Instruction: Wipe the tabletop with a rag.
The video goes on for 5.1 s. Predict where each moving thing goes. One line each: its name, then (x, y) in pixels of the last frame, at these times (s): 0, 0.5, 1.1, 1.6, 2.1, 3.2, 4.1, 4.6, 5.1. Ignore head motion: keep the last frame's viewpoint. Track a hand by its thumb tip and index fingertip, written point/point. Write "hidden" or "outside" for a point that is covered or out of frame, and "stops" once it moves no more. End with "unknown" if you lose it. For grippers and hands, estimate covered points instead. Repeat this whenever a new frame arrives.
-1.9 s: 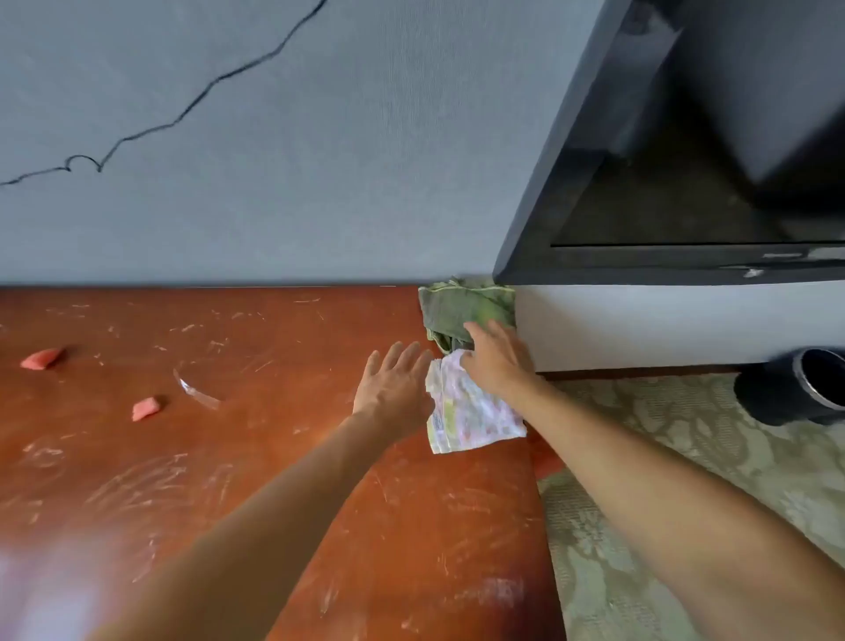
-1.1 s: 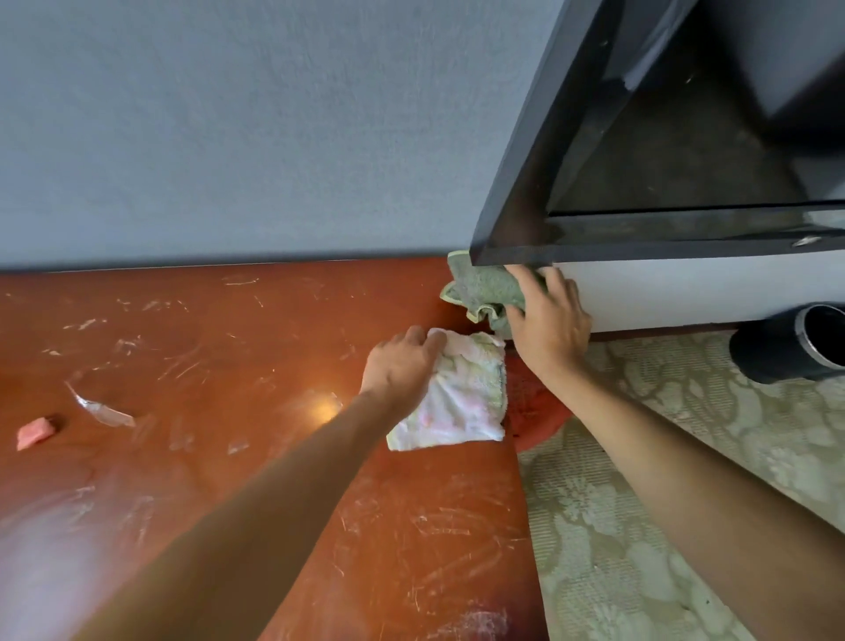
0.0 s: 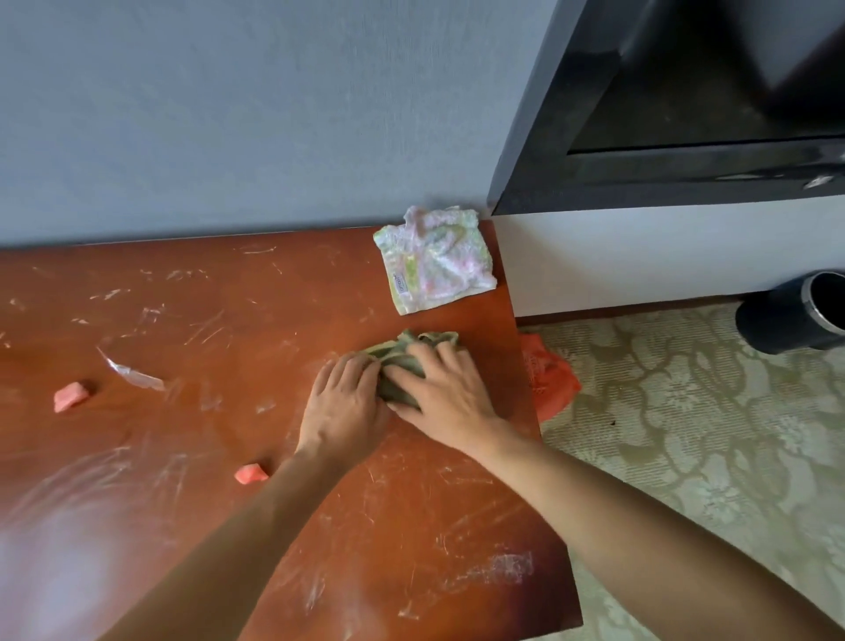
green rag: (412, 363) (425, 365) (462, 372) (499, 388) (496, 406) (450, 427) (483, 538) (506, 607) (507, 587)
left hand: (378, 402)/(373, 373) (403, 430)/(400, 383) (417, 447)/(400, 389) (419, 452)/(398, 389) (419, 450)/(399, 388) (479, 433)/(473, 387) (521, 566)/(497, 503) outside/(526, 589) outside/(466, 577)
right hand: (395, 403)/(393, 367) (419, 392)/(415, 365) (455, 385)/(463, 358) (481, 391)/(493, 369) (485, 418)/(494, 394) (524, 418)/(522, 383) (528, 416)/(528, 383) (529, 415)/(530, 382) (472, 608)/(480, 542)

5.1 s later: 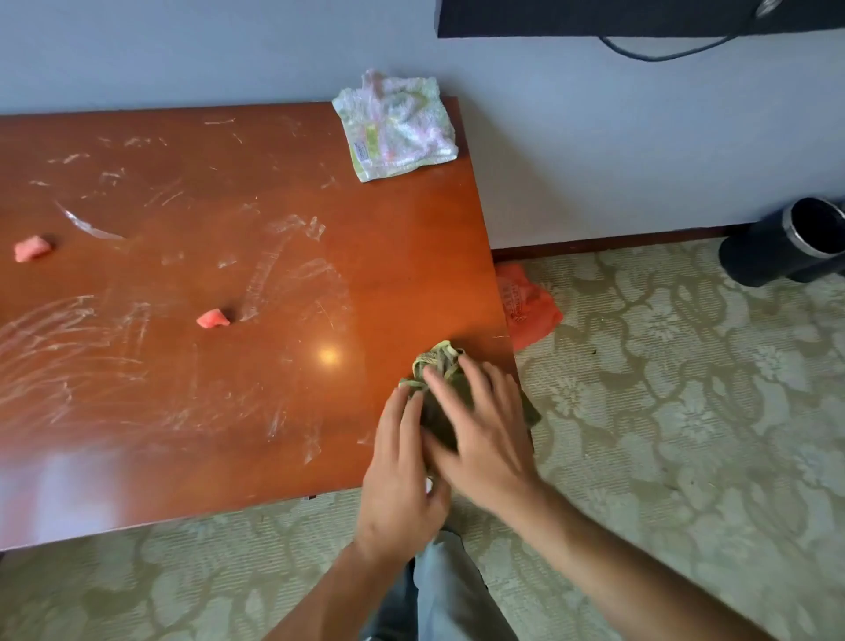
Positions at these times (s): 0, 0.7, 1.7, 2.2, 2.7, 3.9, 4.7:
green rag: (456, 397) (419, 313) (427, 401) (485, 400) (331, 377) (289, 403) (342, 290)
left hand: (433, 458)/(419, 398) (419, 486)/(406, 439) (429, 469)/(381, 462) (429, 469)/(374, 469) (430, 464)/(396, 463) (431, 390)/(379, 372) (382, 387)/(331, 371)
right hand: (423, 420)/(433, 366) (412, 338)/(407, 289) (437, 431)/(404, 413) (497, 424)/(462, 409) (340, 407)/(309, 387) (306, 431)/(273, 422) (339, 319)/(314, 294)

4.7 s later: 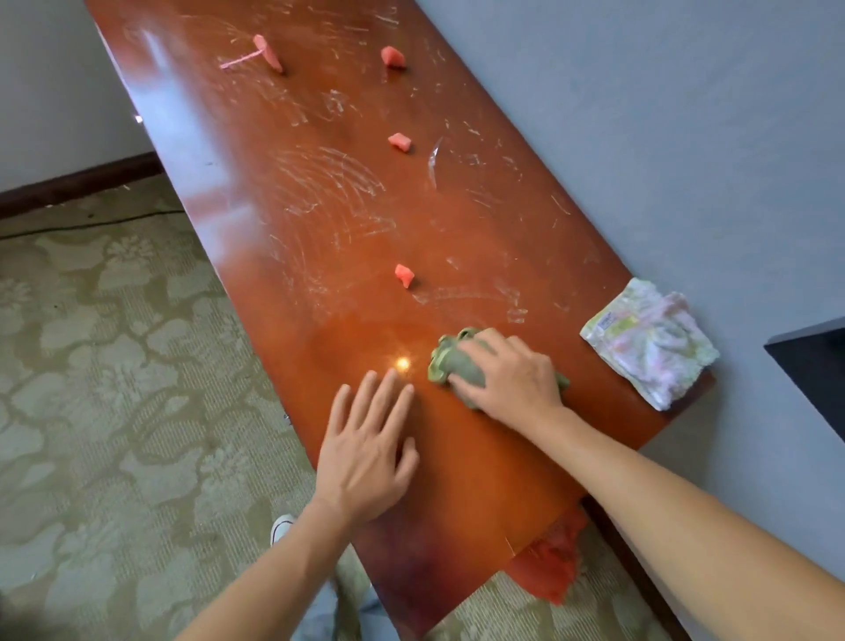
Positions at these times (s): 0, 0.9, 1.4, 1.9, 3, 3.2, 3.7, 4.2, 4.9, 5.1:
green rag: (478, 363) (508, 303) (498, 292) (488, 299) (573, 284) (599, 256) (581, 243) (575, 225) (549, 210) (507, 274)
left hand: (408, 441)/(404, 387) (409, 423)/(407, 367) (411, 423)/(408, 367) (407, 424)/(407, 368) (472, 387)/(492, 344) stops
right hand: (452, 373)/(462, 342) (492, 310)/(499, 285) (477, 286)/(490, 264) (469, 304)/(482, 280) (559, 271)/(585, 264) (583, 239)/(607, 240) (570, 232)/(591, 221) (561, 218)/(572, 204) (532, 210)/(538, 191) (495, 292)/(488, 269)

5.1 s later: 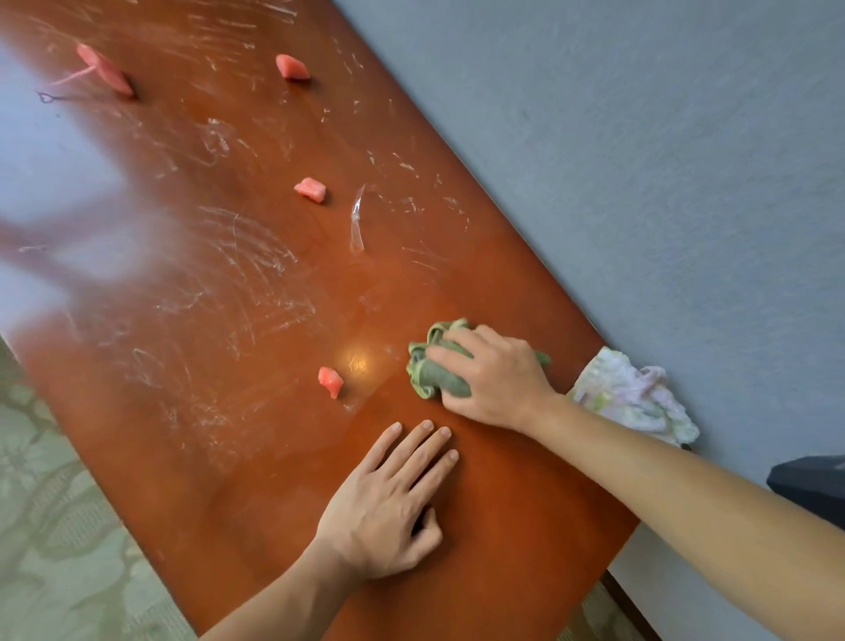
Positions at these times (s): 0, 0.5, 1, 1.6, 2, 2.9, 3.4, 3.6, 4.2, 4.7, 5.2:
green rag: (458, 362) (429, 378) (388, 437) (326, 463) (232, 456) (232, 473) (251, 480) (228, 488) (197, 462) (150, 441) (139, 408)
left hand: (429, 515)/(449, 452) (427, 496)/(443, 448) (330, 586)/(331, 530) (300, 583)/(281, 530) (289, 585)/(276, 545) (295, 594)/(289, 547) (104, 544)/(138, 475) (81, 543)/(134, 476) outside/(91, 417) outside/(72, 393) outside/(60, 387)
right hand: (445, 387)/(435, 355) (418, 403)/(409, 371) (376, 474)/(370, 433) (292, 484)/(303, 440) (198, 488)/(204, 446) (203, 498)/(201, 452) (211, 482)/(258, 444) (184, 492)/(235, 448) (158, 449)/(216, 434) (115, 423)/(170, 416) (96, 399)/(151, 373)

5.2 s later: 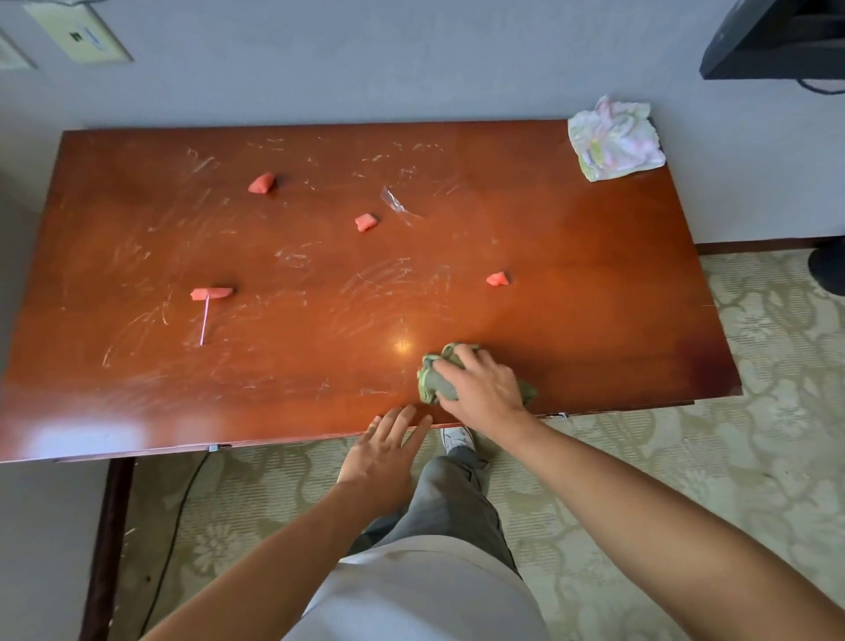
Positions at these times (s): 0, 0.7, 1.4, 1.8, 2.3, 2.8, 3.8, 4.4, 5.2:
green rag: (459, 377) (456, 367) (386, 393) (365, 393) (326, 402) (284, 406) (210, 420) (201, 401) (40, 420)
left hand: (406, 463)/(426, 407) (350, 481)/(365, 419) (318, 464)/(336, 408) (308, 465)/(318, 411) (273, 486)/(280, 426) (219, 485)/(233, 442) (144, 488)/(170, 434) (34, 529)/(76, 461) outside/(3, 462)
right hand: (441, 395)/(440, 364) (430, 372)/(453, 347) (368, 413)/(365, 379) (350, 421)/(347, 386) (311, 437)/(306, 400) (259, 441)/(263, 400) (182, 444)/(195, 407) (171, 411)/(202, 381) (11, 455)/(14, 416)

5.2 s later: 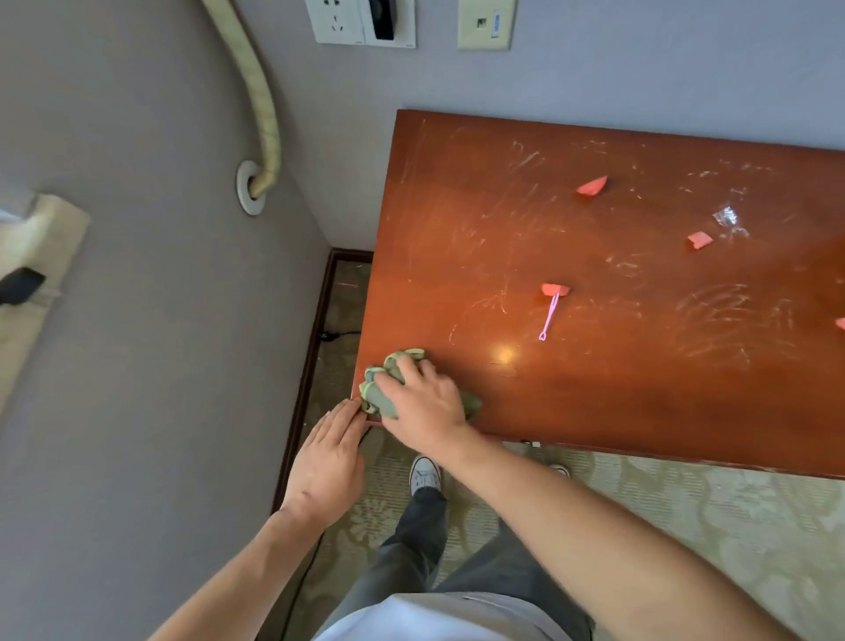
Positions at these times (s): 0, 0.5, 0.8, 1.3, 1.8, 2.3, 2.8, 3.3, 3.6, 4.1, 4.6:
green rag: (404, 387) (423, 369) (443, 353) (395, 348) (411, 256) (415, 187) (409, 181) (419, 143) (416, 152) (420, 155) (460, 135)
left hand: (344, 466)/(363, 419) (359, 432)/(359, 392) (399, 374)/(377, 339) (327, 413)/(322, 382) (411, 347)/(391, 312) (419, 310)/(400, 275) (422, 314)/(407, 280) (433, 226)/(410, 189) stops
right hand: (383, 416)/(380, 378) (414, 393)/(399, 363) (432, 381)/(419, 350) (391, 374)/(376, 350) (393, 269)/(387, 241) (397, 194)/(398, 173) (394, 194)/(392, 169) (404, 151)/(398, 123) (404, 162)/(397, 142) (411, 169)/(399, 155) (446, 147)/(443, 127)

